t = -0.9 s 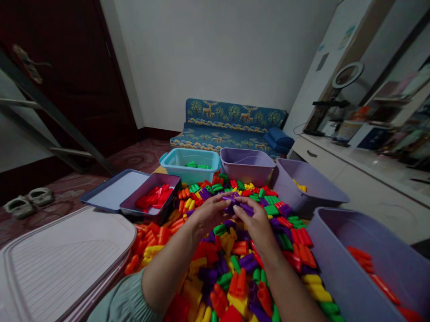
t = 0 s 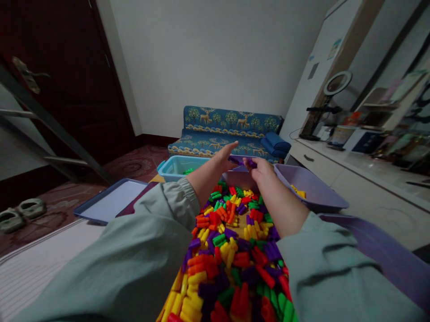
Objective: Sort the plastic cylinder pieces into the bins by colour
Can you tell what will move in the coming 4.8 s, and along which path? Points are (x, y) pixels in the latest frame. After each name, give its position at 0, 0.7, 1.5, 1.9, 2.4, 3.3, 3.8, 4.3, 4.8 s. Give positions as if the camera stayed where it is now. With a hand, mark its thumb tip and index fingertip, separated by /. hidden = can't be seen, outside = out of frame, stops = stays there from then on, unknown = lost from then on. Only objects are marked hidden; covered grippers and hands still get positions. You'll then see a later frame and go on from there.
bunch of orange cylinder pieces: hidden (222, 214) (224, 223) (225, 209) (226, 212) (225, 214) (229, 211) (228, 214) (230, 210)
right hand: (250, 157)/(255, 156) (233, 222)/(229, 210) (233, 231)/(227, 222) (235, 215)/(235, 215) (231, 216)/(233, 208) (227, 219)/(228, 212) (235, 213)/(235, 210) (226, 218)/(228, 205) (228, 216)/(227, 215)

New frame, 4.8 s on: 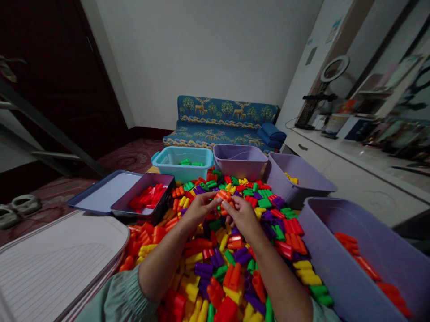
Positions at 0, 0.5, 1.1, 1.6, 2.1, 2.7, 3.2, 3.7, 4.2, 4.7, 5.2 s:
bunch of orange cylinder pieces: (224, 197) (226, 195) (333, 201) hidden hidden hidden hidden hidden hidden hidden hidden
bunch of red cylinder pieces: hidden hidden hidden hidden (211, 214) (213, 217) (216, 216) (212, 210) (222, 201) (226, 199) (212, 204)
left hand: (224, 200)/(227, 195) (229, 200)/(228, 189) (223, 200)/(222, 195) (222, 200)/(220, 196) (207, 216)/(210, 210) (209, 217)/(215, 210) (212, 223)/(224, 216) (209, 216)/(215, 206) (219, 207)/(218, 197) (225, 210)/(226, 193) (219, 199)/(219, 194)
right hand: (222, 202)/(222, 202) (224, 199)/(225, 192) (334, 204)/(333, 199) (312, 213)/(316, 201) (233, 224)/(227, 213) (215, 257)/(207, 234) (206, 256)/(205, 244) (215, 257)/(209, 245) (232, 200)/(235, 197) (230, 198)/(232, 195) (226, 199)/(224, 190)

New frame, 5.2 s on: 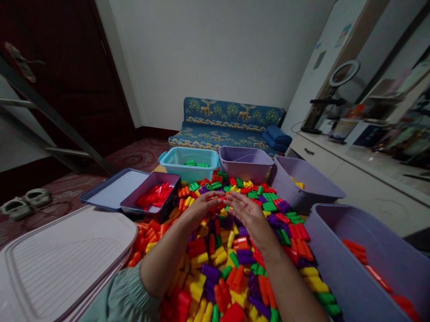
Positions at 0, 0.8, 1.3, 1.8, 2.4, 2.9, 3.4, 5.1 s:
bunch of red cylinder pieces: (218, 205) hidden hidden (164, 187) (157, 188) (153, 193) hidden hidden
bunch of green cylinder pieces: hidden hidden hidden hidden hidden hidden (218, 199) (222, 220)
right hand: (233, 201)/(230, 192) (239, 185)/(226, 184) (260, 182)/(240, 182) (285, 187)/(257, 189) (298, 198)/(270, 180) (284, 199)/(252, 185) (236, 204)/(236, 200) (259, 235)/(247, 218)

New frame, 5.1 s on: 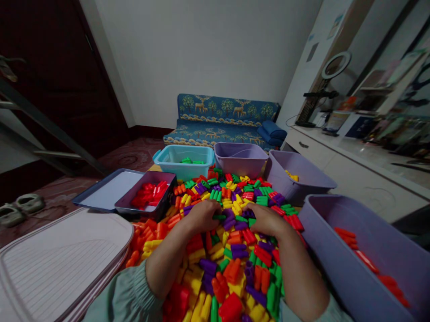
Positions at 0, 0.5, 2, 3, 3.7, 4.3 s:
bunch of green cylinder pieces: (219, 216) (222, 205) (221, 194) (210, 197) (212, 198) (220, 210)
left hand: (215, 221)/(219, 217) (222, 211)/(224, 203) (222, 192)/(225, 188) (210, 189)/(214, 187) (214, 200)/(215, 193) (210, 211)/(218, 203)
right hand: (255, 228)/(244, 212) (230, 204)/(233, 191) (226, 199)/(226, 188) (259, 213)/(253, 205) (240, 217)/(239, 215) (227, 218)/(224, 214)

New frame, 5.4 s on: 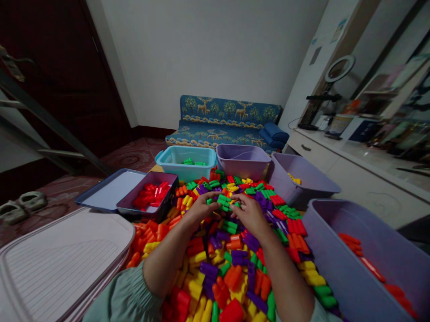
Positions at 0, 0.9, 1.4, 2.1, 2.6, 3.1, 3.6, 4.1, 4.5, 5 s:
bunch of green cylinder pieces: (226, 203) (228, 204) (215, 194) (202, 176) (192, 163) stops
bunch of purple cylinder pieces: hidden hidden hidden hidden (227, 211) (226, 214) (219, 206) (213, 198) (213, 200) (216, 201)
left hand: (224, 205)/(224, 194) (224, 202)/(225, 197) (217, 189)/(218, 190) (200, 158)/(203, 159) (222, 218)/(225, 200) (224, 222)/(232, 206) (222, 212)/(225, 202) (220, 193)/(218, 197) (220, 193)/(217, 201) (221, 204)/(224, 194)
right hand: (231, 206)/(229, 199) (233, 209)/(238, 211) (215, 196)/(214, 192) (203, 164)/(202, 167) (238, 218)/(237, 205) (232, 224)/(228, 208) (228, 215)/(224, 204) (234, 225)/(225, 215) (230, 227)/(229, 221) (230, 224)/(227, 218)

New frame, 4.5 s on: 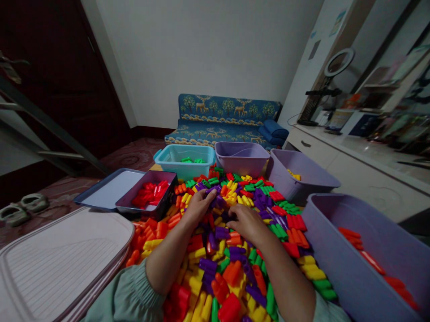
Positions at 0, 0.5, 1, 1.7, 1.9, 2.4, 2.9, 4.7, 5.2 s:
bunch of purple cylinder pieces: (212, 197) (215, 199) (217, 204) (221, 208) (224, 208) (226, 205) (224, 209) (226, 187) hidden
left hand: (219, 190)/(216, 198) (220, 201)/(223, 191) (219, 203)/(226, 198) (217, 206)/(226, 201) (217, 206)/(226, 200) (217, 210)/(227, 198) (217, 212)/(227, 200) (224, 183)/(224, 174) unknown
right hand: (229, 224)/(229, 218) (229, 221)/(227, 215) (229, 222)/(223, 202) (231, 225)/(227, 220) (233, 219)/(232, 215) (232, 209)/(228, 205) (229, 217)/(224, 211) (225, 190)/(223, 186) (235, 157)/(237, 155)

